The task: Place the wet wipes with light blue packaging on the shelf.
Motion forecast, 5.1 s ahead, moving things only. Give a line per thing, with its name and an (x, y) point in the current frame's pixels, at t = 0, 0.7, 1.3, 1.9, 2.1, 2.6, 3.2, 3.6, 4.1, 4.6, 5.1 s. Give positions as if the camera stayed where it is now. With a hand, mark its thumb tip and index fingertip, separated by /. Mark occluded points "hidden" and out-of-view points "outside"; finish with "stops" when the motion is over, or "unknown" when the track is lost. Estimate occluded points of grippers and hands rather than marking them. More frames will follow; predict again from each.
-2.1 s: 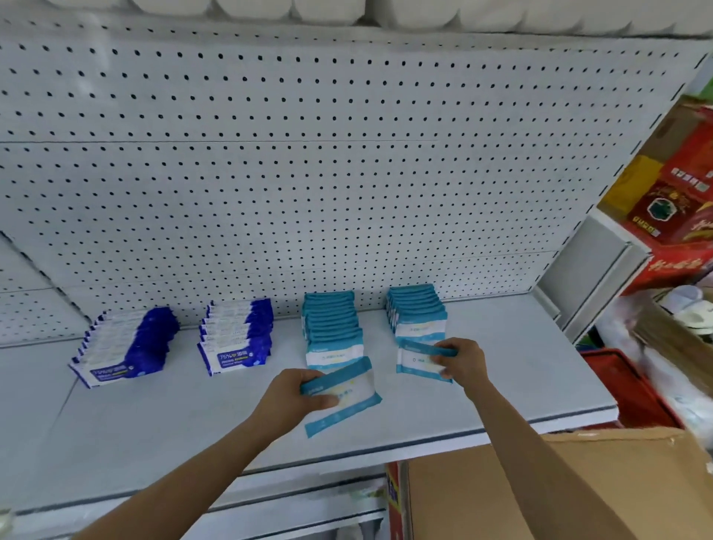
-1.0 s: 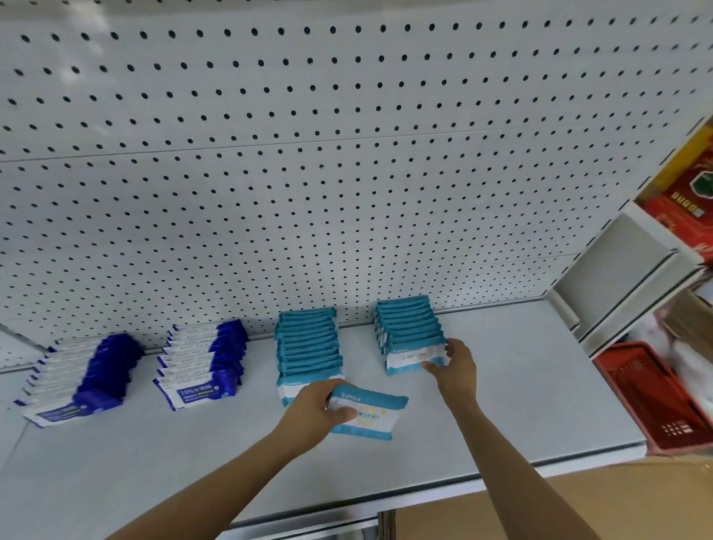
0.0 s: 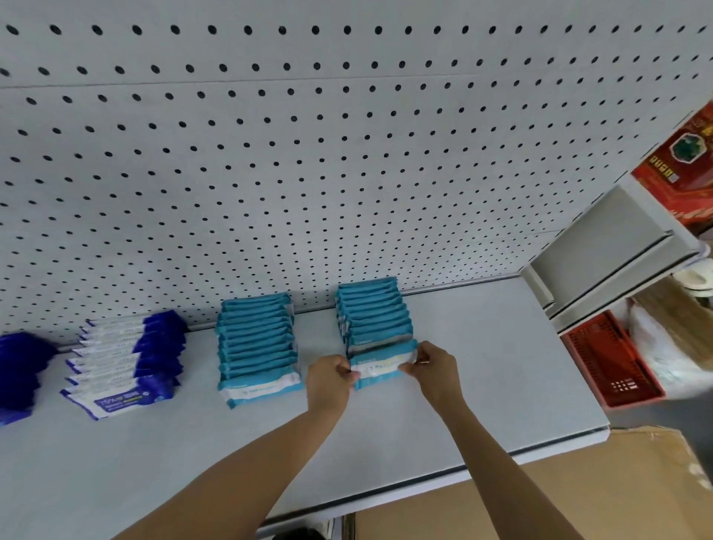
left hand: (357, 374)/(352, 376) (345, 361)/(341, 347) outside outside outside outside outside outside outside outside outside
right hand: (404, 369)/(415, 368) (411, 370)/(425, 338) outside outside outside outside outside outside outside outside outside

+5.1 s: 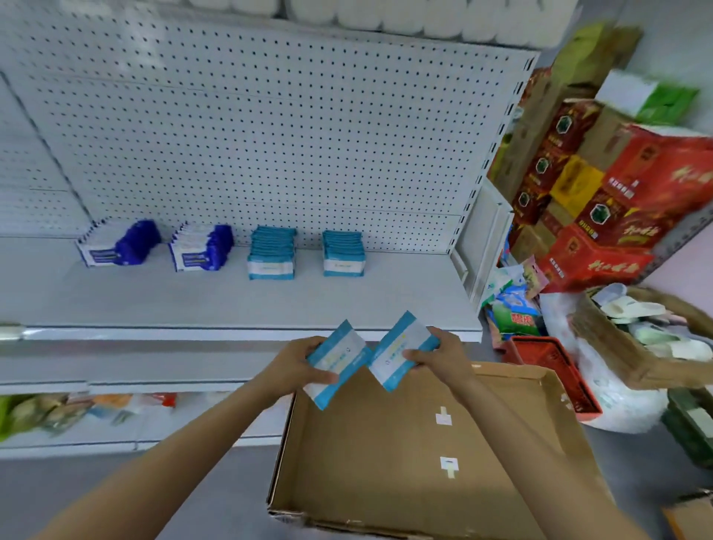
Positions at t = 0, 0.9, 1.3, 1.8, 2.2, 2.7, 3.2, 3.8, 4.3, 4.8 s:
light blue wet wipes pack: (402, 351) (276, 289) (315, 275) (342, 271) (344, 268) (342, 260) (342, 260) hidden hidden hidden
light blue wet wipes pack: (336, 363) (181, 292) (199, 270) (243, 269) (264, 266) (304, 263) (339, 276) (344, 269) stops
left hand: (336, 382)/(337, 355) (177, 277)/(178, 282) (200, 271)/(202, 236) (237, 250)/(235, 247) (253, 257)/(256, 252) (290, 259)/(293, 254) (323, 273)/(323, 271) (325, 266)/(326, 265) (315, 232)/(314, 224) (223, 204)/(224, 190)
right hand: (406, 355)/(412, 342) (280, 293)/(288, 290) (319, 278)/(325, 276) (345, 275)/(352, 272) (349, 264)/(361, 265) (354, 252)/(361, 256) (352, 276)/(355, 276) (358, 269)/(359, 269) (349, 246)/(355, 237) (247, 203)/(252, 193)

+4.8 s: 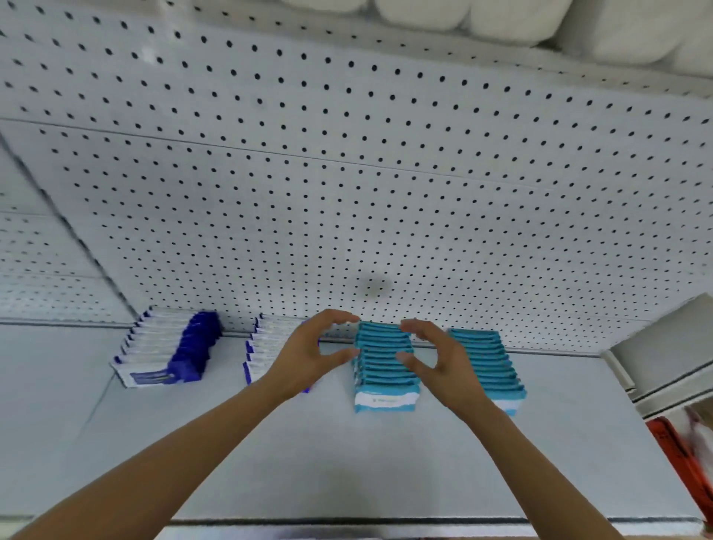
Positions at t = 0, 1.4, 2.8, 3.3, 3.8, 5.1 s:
row of dark blue and white wipes packs: (167, 347) (182, 346) (175, 350) stops
row of dark blue and white wipes packs: (271, 347) (271, 347) (279, 355) (284, 371) (288, 354) (288, 349)
left hand: (357, 350)/(355, 322) (153, 372)/(151, 316) (253, 394)/(225, 340) (275, 392)/(249, 346) (268, 382)/(244, 339) (282, 371)/(268, 325)
right hand: (398, 353)/(401, 329) (136, 364)/(191, 318) (255, 384)/(293, 331) (264, 395)/(320, 349) (284, 382)/(305, 363) (277, 365)/(310, 330)

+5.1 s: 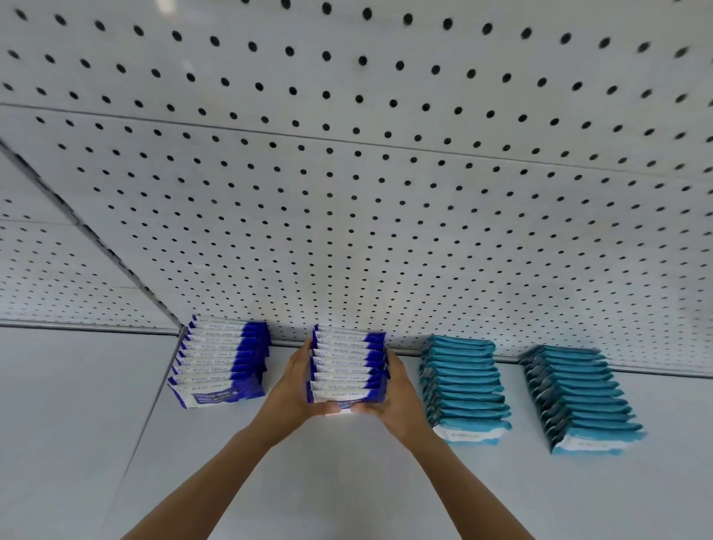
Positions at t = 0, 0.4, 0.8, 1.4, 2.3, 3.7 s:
row of light blue wipes packs: (580, 399) (580, 399) (580, 399) (580, 399) (565, 396) (559, 389)
left hand: (348, 403)/(328, 344) (426, 451)/(395, 367) (477, 445)/(435, 366) (480, 427)/(448, 368) (600, 447)/(558, 371) (604, 433)/(570, 371)
right hand: (343, 399)/(375, 349) (417, 415)/(452, 355) (476, 444)/(491, 386) (480, 432)/(493, 369) (609, 449)/(616, 400) (601, 438)/(609, 387)

